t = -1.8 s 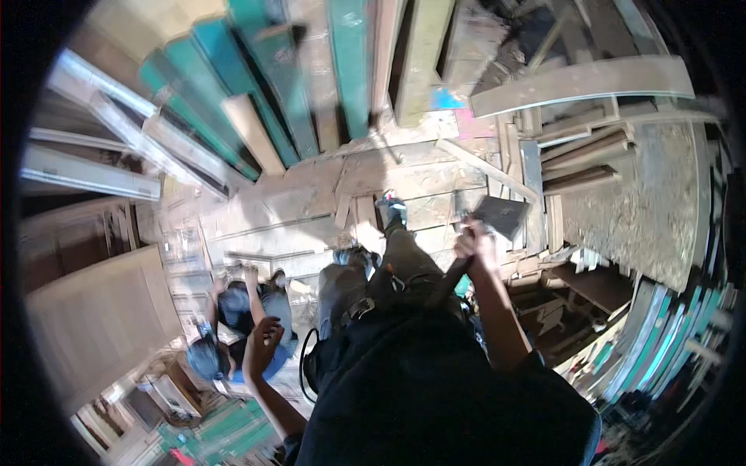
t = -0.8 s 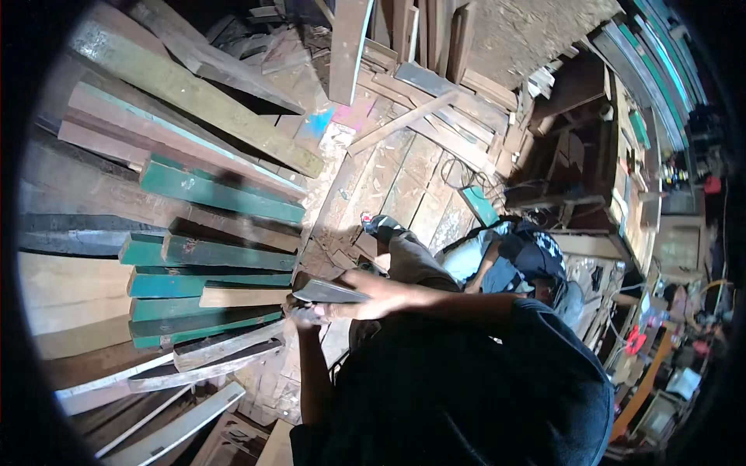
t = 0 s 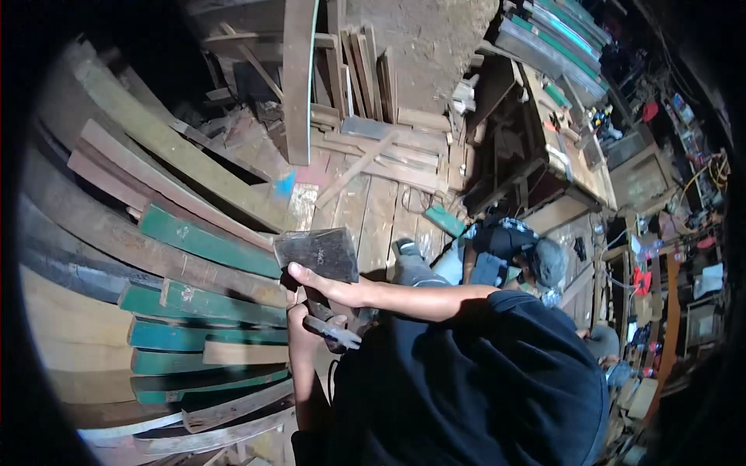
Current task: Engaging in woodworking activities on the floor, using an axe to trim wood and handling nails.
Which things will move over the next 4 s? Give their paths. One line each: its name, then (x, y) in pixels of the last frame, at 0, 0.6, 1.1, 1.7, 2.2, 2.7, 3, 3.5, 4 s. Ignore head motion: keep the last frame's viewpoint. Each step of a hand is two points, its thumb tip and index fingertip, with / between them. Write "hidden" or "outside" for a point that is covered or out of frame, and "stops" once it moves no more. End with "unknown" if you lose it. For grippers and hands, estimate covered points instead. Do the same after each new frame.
axe with wooden handle: (317, 277) (247, 272) (271, 248) (381, 135) (386, 132) (383, 137) (342, 163) (293, 330) (360, 456)
rebar crowbar: (332, 333) (293, 323) (312, 293) hidden hidden hidden (373, 195) (332, 349) (381, 453)
green painted wood block: (556, 96) (556, 96) (556, 96) (556, 96) (555, 99) (552, 91) (545, 83) (474, 117) (325, 260)
left hand: (339, 314)/(322, 312) (279, 289)/(273, 306) (282, 259)/(278, 260) (340, 144)/(339, 153) (354, 128)/(352, 135) (351, 143)/(352, 149) (353, 176)/(352, 182) (314, 343)/(318, 343) (384, 454)/(383, 451)
right hand: (291, 266)/(288, 287) (465, 246)/(467, 246) (489, 248)/(492, 257) (560, 112)/(561, 115) (564, 112)/(563, 114) (563, 101)/(562, 101) (554, 77)/(558, 80) (485, 99)/(486, 96) (331, 235)/(335, 236)

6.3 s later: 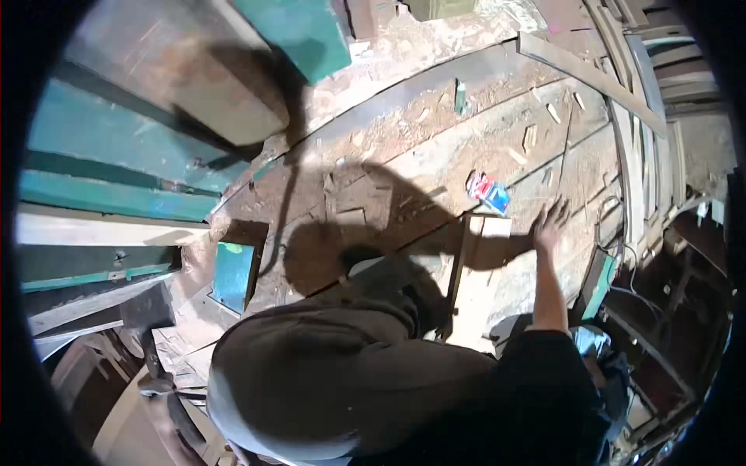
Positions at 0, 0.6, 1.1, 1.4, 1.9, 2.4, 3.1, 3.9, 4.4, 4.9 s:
axe with wooden handle: (150, 347) (225, 397) (271, 447) outside (260, 455) (262, 345) (268, 256) (261, 208) (261, 219) (265, 178)
rebar crowbar: (175, 393) (258, 443) (275, 451) outside (236, 450) (244, 330) (259, 329) (277, 286) stops
left hand: (163, 384)/(154, 376) (257, 429)/(250, 425) (306, 463)/(278, 453) outside (237, 450)/(227, 436) (256, 339)/(257, 337) (257, 342)/(254, 333) (262, 376)/(244, 369) (398, 442)/(396, 438) (410, 401)/(402, 412)
right hand: (543, 206)/(559, 196) (539, 207)/(556, 197) (522, 189)/(534, 171) (513, 188)/(523, 170) (553, 200)/(559, 184) (263, 336)/(268, 320) (230, 240)/(240, 252) (229, 182)/(235, 198) (235, 220)/(237, 222) (243, 181)/(242, 183)

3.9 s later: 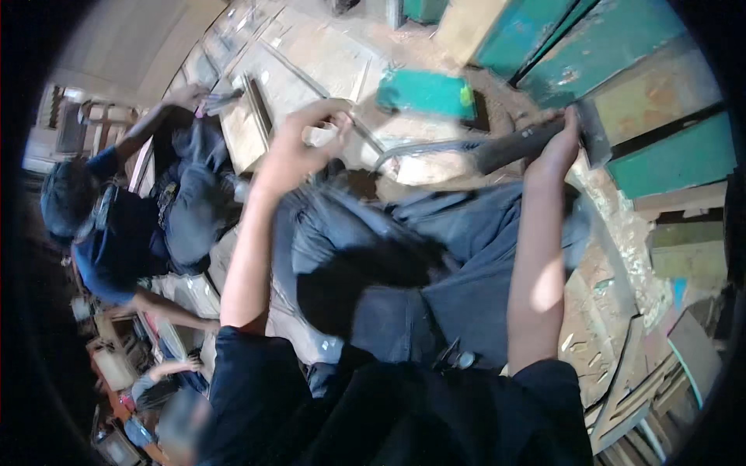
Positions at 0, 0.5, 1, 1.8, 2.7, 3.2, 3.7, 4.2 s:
axe with wooden handle: (548, 136) (520, 130) (538, 129) (545, 133) (514, 137) (496, 129) (481, 112) (473, 111)
bent nail: hidden hidden hidden (256, 303) (409, 78) (419, 86) (426, 89) (427, 93)
left hand: (341, 132)/(349, 106) (219, 313)/(222, 308) (264, 309)/(247, 303) (259, 302)/(259, 300) (398, 82)/(398, 77) (404, 92)/(402, 88) (407, 93)/(407, 86) (411, 94)/(408, 88)
right hand: (573, 108)/(559, 112) (518, 103)/(516, 105) (533, 106)/(533, 106) (533, 109)/(534, 112) (515, 112)/(516, 123) (493, 104)/(492, 112) (471, 104)/(474, 108) (459, 111)/(465, 114)

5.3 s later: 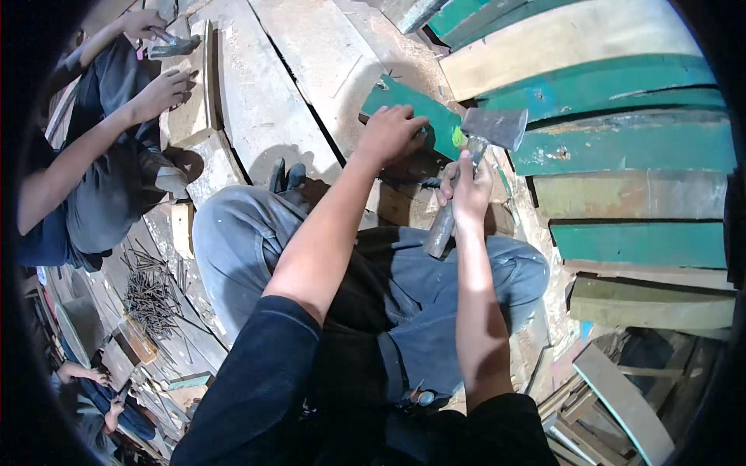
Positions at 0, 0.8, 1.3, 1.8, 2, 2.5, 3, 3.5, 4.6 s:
axe with wooden handle: (474, 157) (465, 156) (458, 149) (457, 150) (452, 150) (455, 142) (448, 143) (450, 143) (441, 137)
left hand: (419, 136)/(421, 123) (398, 121)/(398, 114) (403, 123)/(402, 114) (409, 123)/(410, 116) (408, 121)/(410, 114) (408, 118)/(410, 111) (404, 120)/(405, 110) stops
right hand: (467, 150)/(459, 156) (454, 157)/(454, 165) (446, 156)/(444, 165) (447, 157)/(446, 162) (443, 158)/(441, 168) (447, 156)/(449, 156) (441, 159)/(445, 159) (442, 161)/(451, 167) (436, 163)/(445, 160)

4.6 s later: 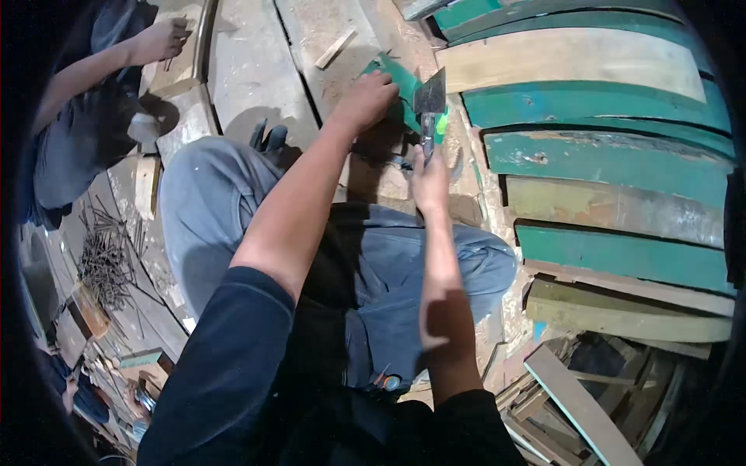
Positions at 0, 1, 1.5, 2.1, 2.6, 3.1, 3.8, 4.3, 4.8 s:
axe with wooden handle: (428, 123) (432, 128) (437, 125) (442, 125) (443, 131) (451, 137) (436, 135) (423, 126) (442, 130)
right hand: (419, 147)/(427, 146) (420, 146)/(427, 149) (425, 143)/(432, 145) (427, 148)/(438, 147) (429, 145)/(432, 148) (436, 145)/(430, 143) (421, 146)/(423, 150) (414, 148)/(425, 142) (429, 147)/(428, 151)

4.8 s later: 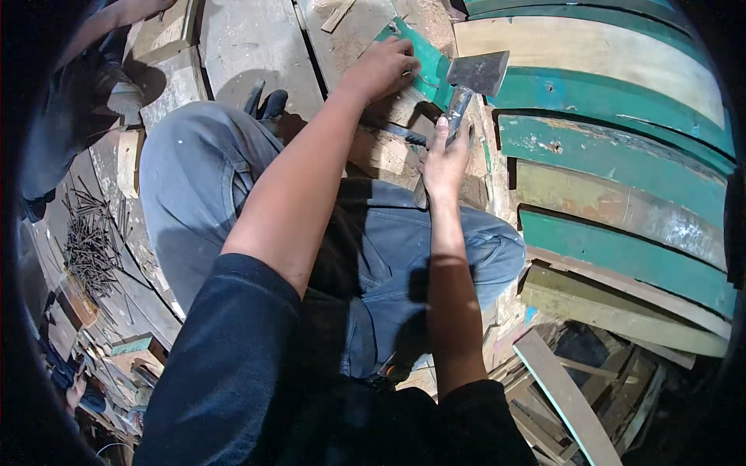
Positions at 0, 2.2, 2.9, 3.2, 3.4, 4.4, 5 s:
axe with wooden handle: (458, 105) (448, 100) (460, 114) (469, 123) (468, 122) (453, 100) (444, 100)
bent nail: (423, 79) (418, 64) (415, 61) (423, 73) (423, 77) (425, 68) (420, 71)
left hand: (411, 73)/(414, 66) (405, 64)/(408, 58) (406, 52)/(412, 45) (424, 78)/(422, 64) (421, 77)/(420, 64) (407, 63)/(407, 56) (408, 64)/(407, 56)
right hand: (442, 122)/(440, 126) (437, 118)/(442, 116) (449, 119)/(444, 125) (461, 121)/(450, 122) (461, 121)/(449, 122) (439, 114)/(437, 119) (434, 117)/(439, 119)

